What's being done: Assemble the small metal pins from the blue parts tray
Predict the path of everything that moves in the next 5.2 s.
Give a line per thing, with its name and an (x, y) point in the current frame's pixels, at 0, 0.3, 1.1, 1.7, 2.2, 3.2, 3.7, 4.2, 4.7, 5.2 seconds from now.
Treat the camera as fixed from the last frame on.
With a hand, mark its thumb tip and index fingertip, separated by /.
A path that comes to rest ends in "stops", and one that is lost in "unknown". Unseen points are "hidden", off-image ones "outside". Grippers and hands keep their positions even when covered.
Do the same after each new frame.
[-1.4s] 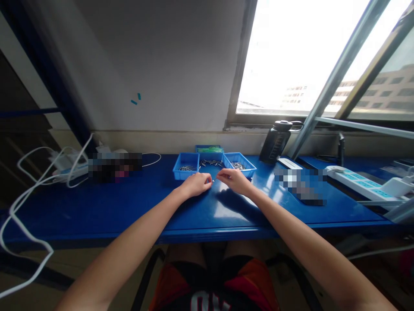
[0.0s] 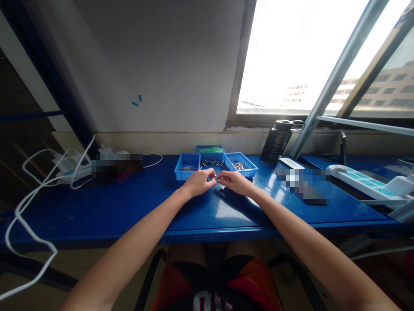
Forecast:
right hand: (218, 182)/(218, 182) (220, 179)/(221, 181) (223, 179)/(222, 180) (218, 182)/(221, 185) (221, 181)/(219, 180) (224, 181)/(223, 182) (225, 177)/(223, 182) (223, 180)/(222, 182) (224, 177)/(222, 182) (222, 180)/(220, 184)

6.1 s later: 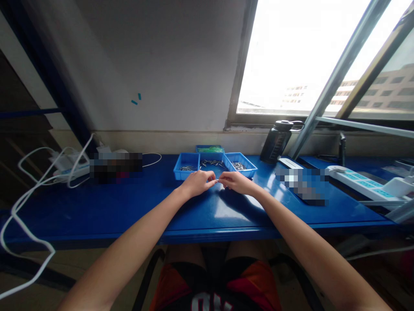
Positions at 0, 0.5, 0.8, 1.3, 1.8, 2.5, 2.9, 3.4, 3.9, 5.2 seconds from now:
small metal pin: (217, 180) (217, 179) (217, 178) (216, 178) (216, 178) (235, 162) hidden hidden hidden hidden
small metal pin: hidden hidden hidden hidden hidden hidden hidden hidden (212, 165) (218, 177)
left hand: (217, 182)/(215, 182) (212, 182)/(212, 183) (213, 179)/(211, 183) (212, 180)/(211, 183) (212, 179)/(211, 182) (213, 182)/(209, 182) (207, 181)/(204, 181) (208, 182)/(203, 181) (208, 182)/(205, 179) (218, 181)/(218, 181)
right hand: (220, 181)/(220, 184) (222, 181)/(223, 181) (222, 176)/(225, 183) (222, 177)/(222, 182) (222, 178)/(222, 182) (237, 163)/(237, 164) (227, 171)/(224, 169) (219, 171)/(218, 169) (218, 173)/(213, 169) (218, 182)/(217, 183)

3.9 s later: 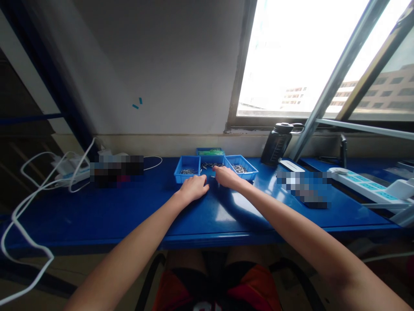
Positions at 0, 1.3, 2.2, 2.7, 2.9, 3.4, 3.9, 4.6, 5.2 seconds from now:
small metal pin: (213, 168) (219, 180) (218, 184) stops
left hand: (209, 185)/(205, 183) (218, 185)/(219, 184) (216, 187)/(212, 188) (213, 184)/(211, 185) (213, 181)/(211, 184) (217, 182)/(216, 183) (218, 184)/(219, 183) (214, 185)/(212, 184) (214, 185)/(211, 185)
right hand: (219, 176)/(213, 172) (218, 185)/(218, 186) (222, 183)/(222, 186) (222, 184)/(222, 187) (222, 180)/(223, 187) (221, 187)/(221, 188) (219, 184)/(219, 186) (220, 184)/(220, 186) (223, 185)/(223, 186)

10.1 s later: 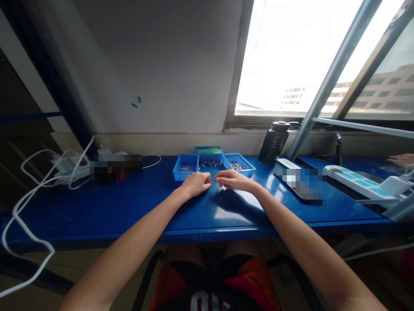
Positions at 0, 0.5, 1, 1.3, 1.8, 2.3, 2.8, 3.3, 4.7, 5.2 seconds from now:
left hand: (211, 185)/(209, 184) (212, 186)/(210, 186) (216, 179)/(215, 179) (217, 180)/(217, 180) (211, 179)/(210, 180) (212, 180)/(211, 180) (210, 182)/(208, 183) (211, 183)/(208, 184) (214, 180)/(211, 183) (217, 180)/(216, 178)

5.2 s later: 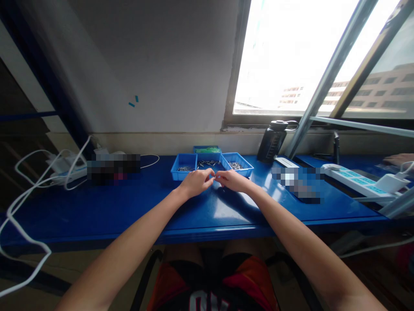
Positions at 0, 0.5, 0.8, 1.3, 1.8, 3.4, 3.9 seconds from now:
left hand: (215, 180)/(214, 177) (210, 178)/(209, 178) (210, 181)/(207, 182) (210, 179)/(206, 180) (211, 178)/(210, 179) (247, 205)/(248, 205) (313, 270)/(317, 257)

